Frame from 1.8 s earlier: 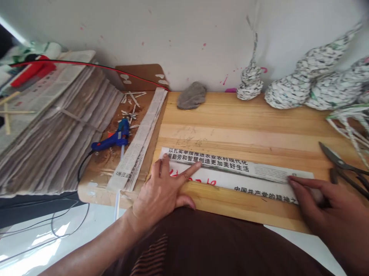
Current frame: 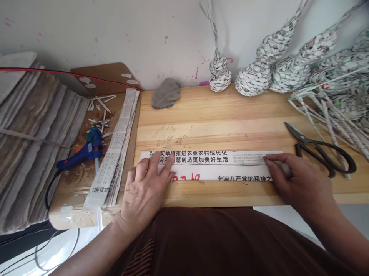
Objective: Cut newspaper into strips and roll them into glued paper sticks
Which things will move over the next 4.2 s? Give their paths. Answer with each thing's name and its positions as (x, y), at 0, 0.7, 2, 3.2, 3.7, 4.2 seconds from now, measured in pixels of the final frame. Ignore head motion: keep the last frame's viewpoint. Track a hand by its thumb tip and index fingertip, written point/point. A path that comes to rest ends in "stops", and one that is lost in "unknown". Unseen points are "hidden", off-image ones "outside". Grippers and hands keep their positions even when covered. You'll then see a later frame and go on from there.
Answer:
left hand: (169, 174)/(174, 157) (187, 197)/(197, 171) (194, 179)/(196, 172) (203, 174)/(227, 175) (201, 172)/(229, 181) (204, 173)/(229, 181)
right hand: (268, 162)/(269, 158) (268, 162)/(267, 159) (277, 164)/(271, 160) (277, 164)/(271, 159) (281, 164)/(272, 160) (287, 163)/(281, 158)

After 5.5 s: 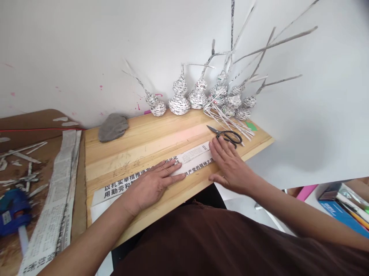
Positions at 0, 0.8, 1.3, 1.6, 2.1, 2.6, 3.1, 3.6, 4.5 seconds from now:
left hand: (168, 180)/(186, 176) (167, 180)/(186, 176) (174, 189)/(184, 173) (176, 218)/(167, 179) (133, 241)/(120, 201) (166, 219)/(158, 183) (143, 204)/(134, 177) (166, 177)/(164, 159) (130, 186)/(133, 172)
right hand: (207, 179)/(209, 145) (211, 166)/(205, 149) (180, 167)/(173, 149) (180, 169)/(172, 149) (180, 169)/(172, 149) (180, 169)/(171, 150) (180, 169)/(170, 153) (171, 174)/(162, 156) (206, 159)/(200, 147)

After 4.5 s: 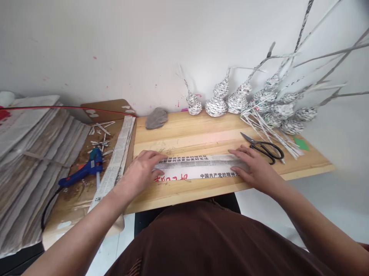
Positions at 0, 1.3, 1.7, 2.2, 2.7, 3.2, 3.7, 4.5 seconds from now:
folded newspaper strip with red and black print: (197, 166) (195, 168) (191, 171) (193, 174) stops
left hand: (162, 169)/(166, 158) (174, 166)/(170, 162) (158, 168)/(160, 167) (142, 176)/(149, 171) (172, 171)/(172, 171) (146, 175)/(153, 168) (138, 181)/(152, 169) (178, 200)/(162, 174)
right hand: (234, 166)/(229, 152) (195, 166)/(199, 160) (209, 165)/(212, 165) (241, 168)/(239, 170) (182, 170)/(183, 170) (235, 172)/(227, 166) (253, 176)/(234, 165) (235, 191)/(238, 165)

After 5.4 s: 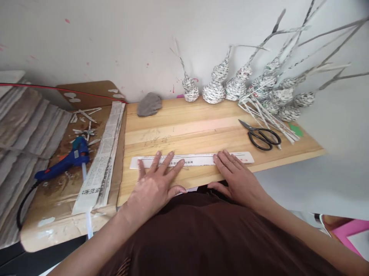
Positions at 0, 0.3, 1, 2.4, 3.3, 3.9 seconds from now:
left hand: (181, 186)/(184, 162) (182, 171)/(185, 163) (183, 171)/(193, 164) (185, 173)/(192, 164) (200, 183)/(182, 148) (154, 176)/(146, 155)
right hand: (211, 185)/(213, 158) (215, 166)/(212, 161) (212, 165)/(206, 162) (221, 184)/(236, 148) (194, 182)/(193, 152) (193, 181)/(189, 156)

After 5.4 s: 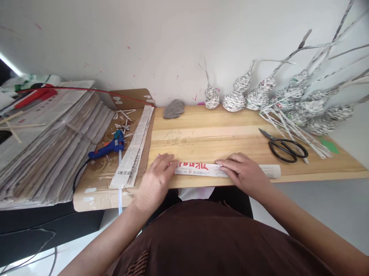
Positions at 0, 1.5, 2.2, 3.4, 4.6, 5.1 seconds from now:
folded newspaper strip with red and black print: (216, 170) (209, 166) (211, 166) (221, 166) (217, 167) (217, 167)
left hand: (172, 171)/(181, 163) (196, 184)/(205, 163) (199, 187)/(205, 162) (173, 176)/(173, 158) (171, 199)/(180, 208) unknown
right hand: (223, 168)/(216, 162) (218, 191)/(224, 163) (251, 182)/(261, 158) (226, 180)/(228, 159) stops

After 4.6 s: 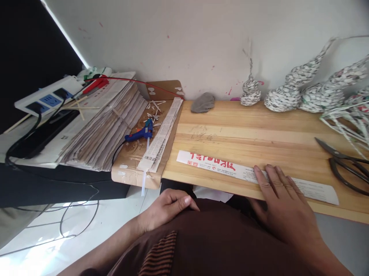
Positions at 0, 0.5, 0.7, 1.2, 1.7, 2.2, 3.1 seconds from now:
folded newspaper strip with red and black print: (245, 173) (245, 173) (245, 173) (245, 173) (246, 176) (253, 168) (253, 171)
right hand: (253, 192)/(258, 168) (252, 193)/(258, 169) (252, 193)/(258, 169) (253, 193)/(258, 170) (253, 195)/(259, 171) (250, 168)/(243, 169) (243, 166)/(246, 174)

